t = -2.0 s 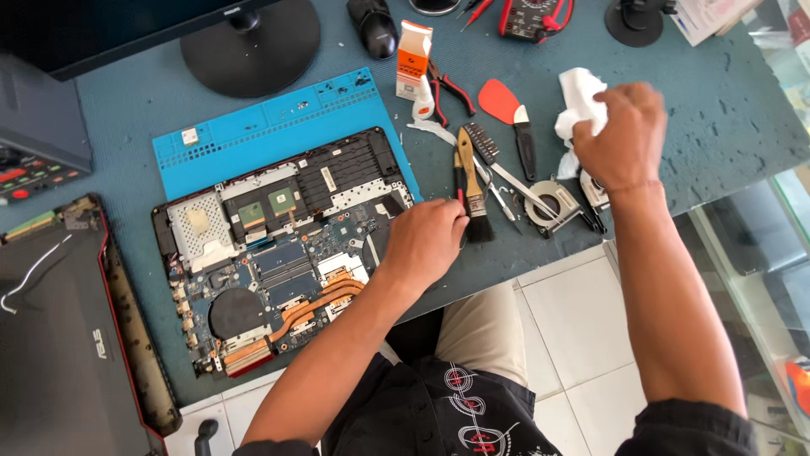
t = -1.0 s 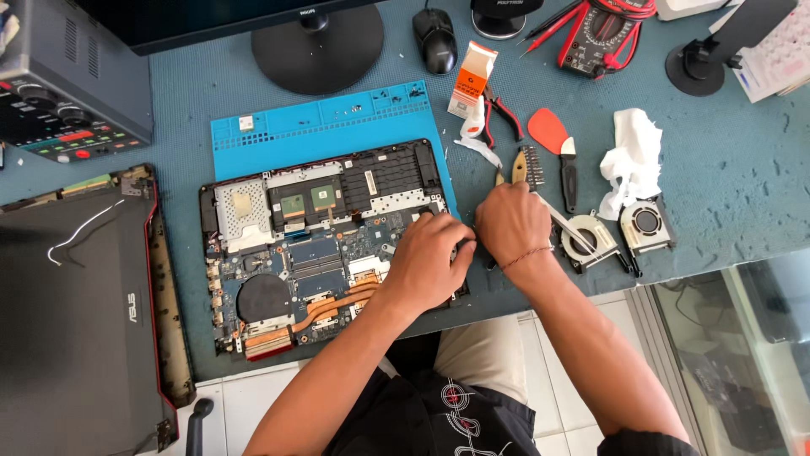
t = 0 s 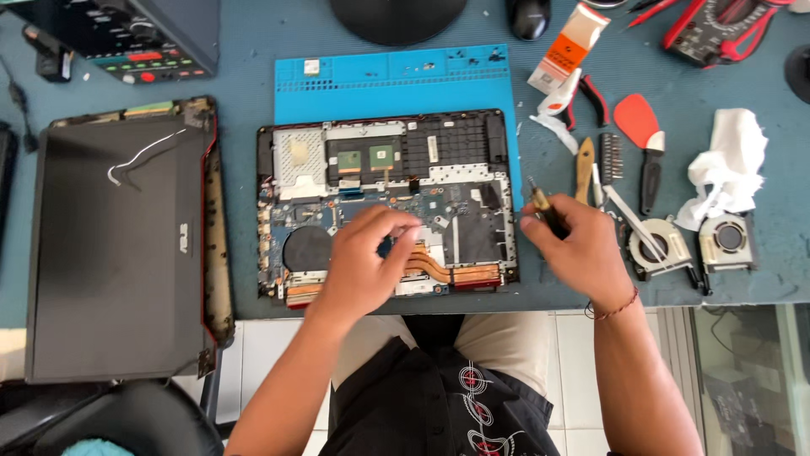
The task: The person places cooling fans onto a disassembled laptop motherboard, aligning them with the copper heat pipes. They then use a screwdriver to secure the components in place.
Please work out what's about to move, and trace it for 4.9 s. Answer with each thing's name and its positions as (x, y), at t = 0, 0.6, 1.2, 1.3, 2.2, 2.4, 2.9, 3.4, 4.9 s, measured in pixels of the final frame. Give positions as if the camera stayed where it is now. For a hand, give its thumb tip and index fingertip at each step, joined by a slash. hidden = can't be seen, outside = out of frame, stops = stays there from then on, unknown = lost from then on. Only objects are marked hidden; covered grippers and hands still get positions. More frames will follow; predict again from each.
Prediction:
small screwdriver with black and red handle: (547, 212) (495, 267) (494, 268) (487, 255) (448, 237) (448, 238) (450, 236) (490, 213) (532, 208)
left hand: (416, 233)/(422, 223) (342, 296)/(342, 268) (336, 296)/(333, 281) (337, 297)/(333, 278) (400, 304)/(398, 266) (399, 303)/(400, 268) (401, 304)/(398, 270) (360, 305)/(351, 281) (331, 315)/(274, 295)
right hand: (529, 221)/(527, 212) (490, 284)/(478, 265) (486, 292)/(476, 265) (471, 276)/(469, 254) (434, 246)/(434, 236) (435, 245)/(435, 237) (437, 248)/(435, 237) (467, 219)/(474, 208) (519, 211)/(524, 208)

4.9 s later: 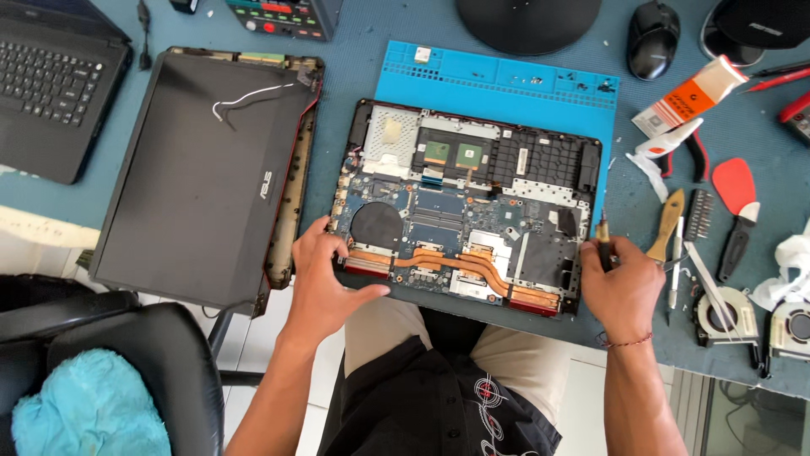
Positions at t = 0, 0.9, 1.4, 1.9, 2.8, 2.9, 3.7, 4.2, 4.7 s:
small screwdriver with black and red handle: (606, 247) (623, 243) (598, 260) (603, 267) stops
silver cooling fan with plain black centre: (726, 318) (726, 318) (726, 318) (726, 318) (742, 327) (748, 331) (593, 267) (398, 212) (377, 190)
left hand: (390, 292)/(344, 257) (386, 284)/(340, 249) (517, 313)/(507, 289) (613, 364)/(604, 344) (650, 402)/(676, 379) (655, 398)/(678, 376) (561, 296)/(563, 270) (374, 258)/(367, 234) (344, 274)/(344, 240)
right hand: (590, 247)/(596, 246) (614, 243)/(620, 236) (586, 265)/(600, 269) (763, 332)/(779, 316) (730, 358)/(777, 298) (733, 355)/(782, 300) (608, 286)/(630, 236) (402, 201)/(389, 175) (385, 177)/(383, 164)

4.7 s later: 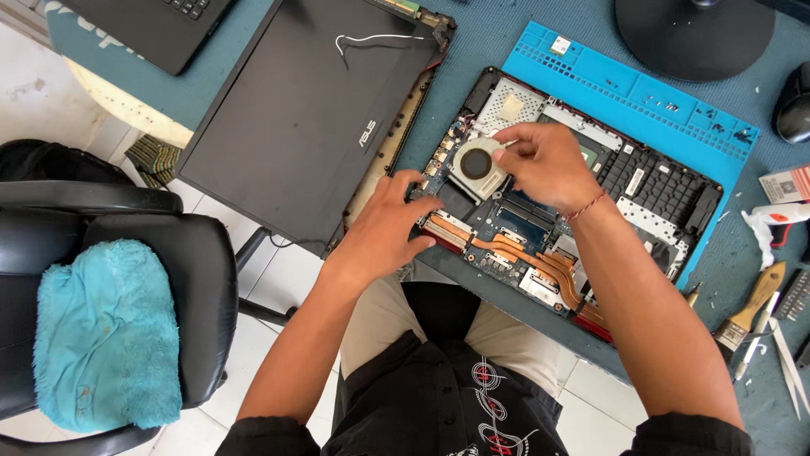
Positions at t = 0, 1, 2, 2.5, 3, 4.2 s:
silver cooling fan with plain black centre: (478, 167) (473, 178) (471, 192) stops
right hand: (498, 156)/(496, 142) (495, 164)/(485, 149) (490, 176)/(482, 164) (492, 186)/(484, 165) (494, 180)/(481, 167) (452, 215)/(479, 169)

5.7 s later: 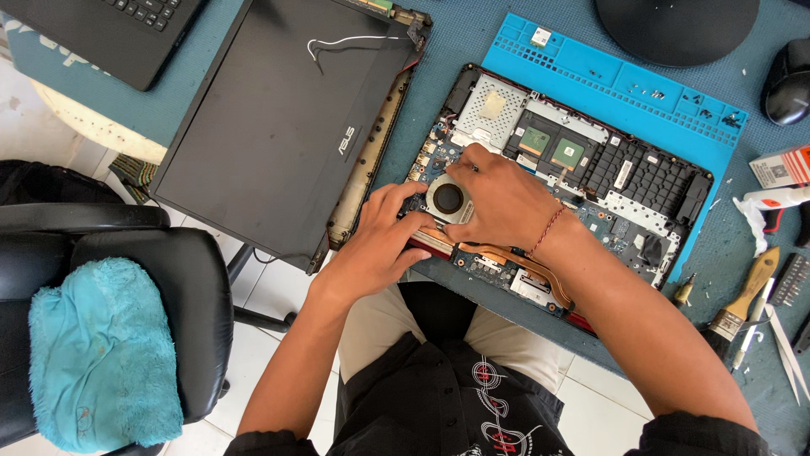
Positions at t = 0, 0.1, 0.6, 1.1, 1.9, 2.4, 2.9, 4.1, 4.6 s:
left hand: (427, 254)/(429, 231) (427, 254)/(429, 231) (427, 252)/(430, 230) (425, 253)/(431, 228) (422, 253)/(427, 222) (422, 212)/(413, 179) (432, 213)/(424, 192) (451, 218)/(425, 186) (417, 209)/(421, 167)
right hand: (446, 234)/(453, 175) (451, 231)/(453, 177) (452, 229)/(456, 177) (454, 227)/(458, 181) (467, 198)/(465, 170) (490, 202)/(472, 181) (481, 213)/(474, 180) (457, 229)/(469, 188) (452, 230)/(451, 199)

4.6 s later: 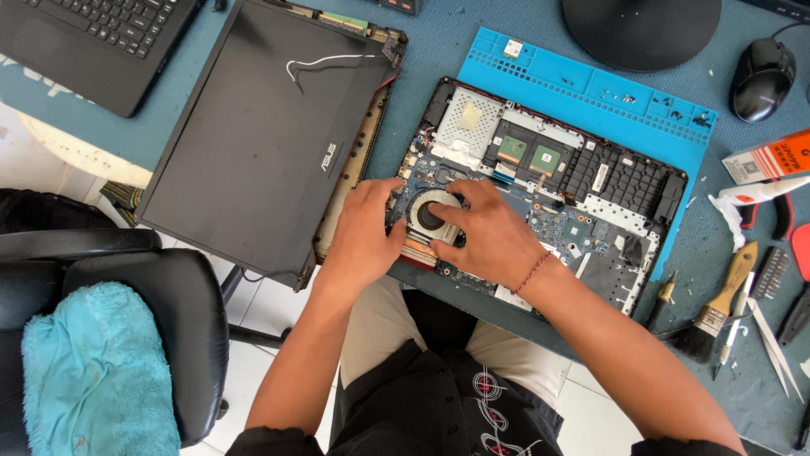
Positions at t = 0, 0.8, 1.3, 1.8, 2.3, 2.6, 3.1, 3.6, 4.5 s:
left hand: (401, 221)/(402, 181) (382, 211)/(394, 189) (389, 233)/(401, 212) (402, 265)/(401, 211) (403, 265)/(401, 216) (416, 252)/(402, 213) (455, 237)/(423, 193) (462, 234)/(426, 188) (449, 228)/(429, 190)
right hand: (435, 241)/(433, 211) (431, 242)/(433, 201) (428, 242)/(433, 202) (433, 241)/(432, 199) (438, 243)/(436, 203) (483, 248)/(489, 208) (621, 288)/(660, 266) (605, 281)/(664, 267) (586, 335)/(636, 281)

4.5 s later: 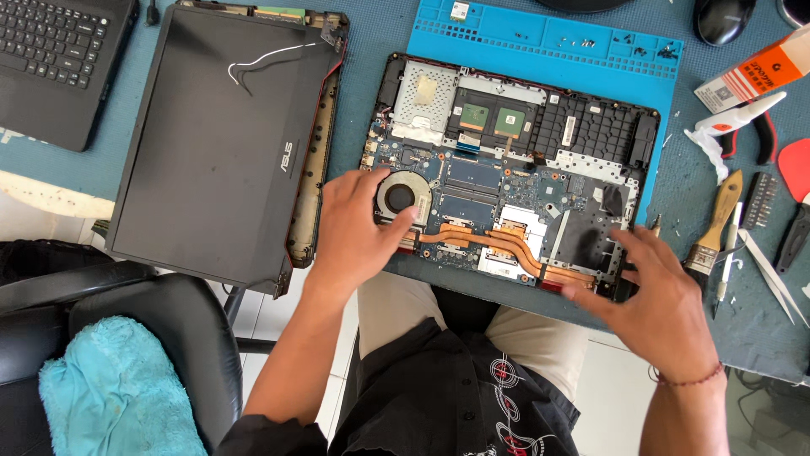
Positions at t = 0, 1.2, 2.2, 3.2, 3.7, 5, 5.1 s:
silver cooling fan with ringed black hub: hidden outside outside (646, 213) (617, 205) (618, 226) (620, 223)
left hand: (413, 209)/(389, 173) (659, 343)/(662, 326) (774, 418)/(790, 382) (606, 208)/(606, 193) (579, 200)/(585, 183) (550, 297)/(553, 266) (551, 296)/(554, 266)
right hand: (570, 294)/(614, 231) (764, 346)/(800, 333) outside (642, 224)/(674, 160) (604, 246)/(615, 165) (611, 256)/(620, 193) (613, 254)/(624, 189)

